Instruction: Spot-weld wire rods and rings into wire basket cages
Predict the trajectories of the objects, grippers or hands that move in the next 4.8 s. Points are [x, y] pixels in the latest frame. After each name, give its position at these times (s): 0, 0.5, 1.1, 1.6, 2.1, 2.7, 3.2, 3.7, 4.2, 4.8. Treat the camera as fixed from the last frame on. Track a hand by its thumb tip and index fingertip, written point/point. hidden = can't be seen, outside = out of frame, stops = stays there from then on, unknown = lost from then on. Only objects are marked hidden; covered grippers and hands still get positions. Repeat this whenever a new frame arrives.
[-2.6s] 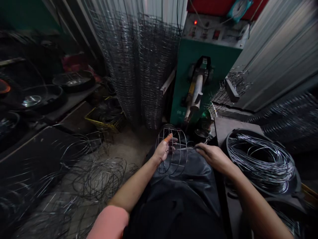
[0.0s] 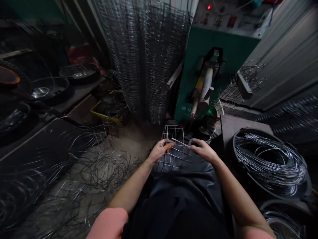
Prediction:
wire basket cage: [172, 148] [173, 145] [183, 132] [185, 129] [185, 129] [186, 129] [185, 125] [186, 125] [186, 124] [183, 129]
arched wire handle: [181, 143] [191, 136] [202, 123] [201, 122] [202, 121] [209, 124] [204, 118] [202, 117] [201, 116] [200, 120]
left hand: [174, 144]/[174, 144] [176, 139]/[173, 139] [187, 123]/[183, 124] [189, 121]/[184, 122] [189, 120]/[185, 121] [190, 120]/[185, 120] [189, 118]/[184, 119] [190, 116]/[185, 118] [190, 114]/[185, 115] [185, 121]/[181, 121]
right hand: [189, 147]/[189, 149] [201, 139]/[200, 140] [209, 125]/[208, 126] [207, 123]/[206, 124] [207, 122]/[206, 123] [225, 133]/[223, 131] [205, 124]/[204, 125] [203, 122]/[202, 123] [203, 119]/[202, 121] [204, 126]/[202, 126]

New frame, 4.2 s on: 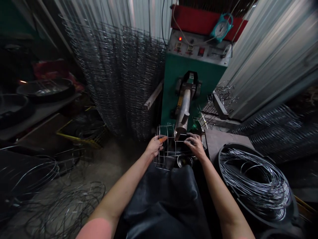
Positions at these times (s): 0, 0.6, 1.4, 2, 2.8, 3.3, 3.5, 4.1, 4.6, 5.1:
wire basket cage: [166, 147] [162, 156] [158, 181] [167, 171] [166, 158] [167, 155] [168, 154] [169, 154] [168, 151] [167, 149]
left hand: [169, 137]/[165, 137] [164, 146]/[161, 146] [139, 165]/[150, 167] [170, 171]/[161, 156] [167, 153]/[162, 146] [169, 147]/[163, 142] [169, 145]/[163, 141] [169, 145]/[164, 141] [168, 143]/[163, 138] [168, 141]/[162, 137]
right hand: [185, 141]/[185, 142] [185, 150]/[184, 150] unknown

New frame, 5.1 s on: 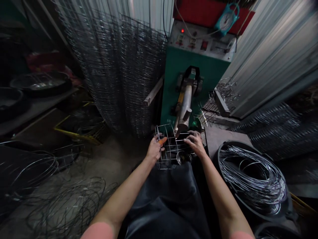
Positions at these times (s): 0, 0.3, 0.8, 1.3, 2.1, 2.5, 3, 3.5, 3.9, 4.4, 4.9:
wire basket cage: [167, 146] [168, 145] [159, 153] [162, 181] [167, 209] [168, 211] [168, 202] [166, 201] [166, 200] [166, 201] [165, 203]
left hand: [168, 138]/[162, 134] [168, 135]/[163, 133] [156, 148]/[156, 142] [148, 153]/[145, 133] [166, 149]/[169, 141] [165, 146]/[172, 140] [167, 141]/[172, 137] [165, 141]/[172, 138] [165, 139]/[171, 138] [165, 141]/[168, 135] [134, 200]/[143, 207]
right hand: [184, 139]/[185, 141] [184, 136]/[185, 139] [187, 151]/[188, 146] [179, 162]/[182, 158] [187, 148]/[183, 145] [185, 147]/[180, 140] [184, 143]/[179, 138] [183, 142]/[179, 139] [184, 142]/[182, 139] [186, 146]/[185, 142] [187, 237]/[184, 221]

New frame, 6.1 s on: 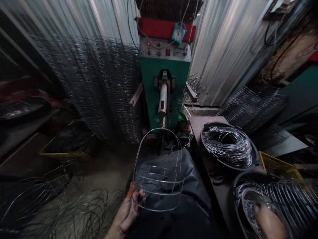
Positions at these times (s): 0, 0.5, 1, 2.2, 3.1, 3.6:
wire basket cage: [158, 185] [150, 162] [148, 162] [148, 152] [147, 147] [147, 147]
left hand: [137, 189]/[141, 187] [149, 166]/[142, 164] [147, 162]/[142, 163] [146, 152]/[141, 153] [145, 144]/[140, 147] [146, 143]/[141, 146]
right hand: [252, 203]/[252, 206] [252, 210]/[249, 210] [246, 191]/[245, 194] [167, 132]/[168, 138] [164, 126]/[165, 131] [162, 145]/[160, 144]

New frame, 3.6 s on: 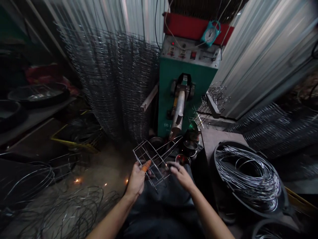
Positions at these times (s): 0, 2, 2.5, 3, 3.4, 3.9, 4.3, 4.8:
wire basket cage: [152, 163] [147, 160] [150, 181] [154, 180] [151, 181] [151, 180] [152, 177] [148, 172]
left hand: [151, 160]/[144, 160] [147, 200]/[145, 182] [145, 177]/[142, 175] [146, 177]/[144, 175] [144, 183]/[141, 173] [145, 183]/[142, 175] [146, 177]/[143, 171] [144, 176]/[140, 168]

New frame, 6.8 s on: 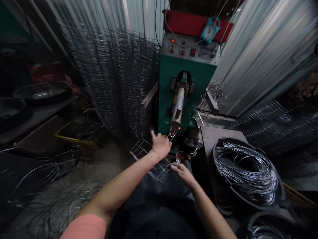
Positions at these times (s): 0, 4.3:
left hand: [171, 142]/[166, 140] [178, 183]/[180, 172]

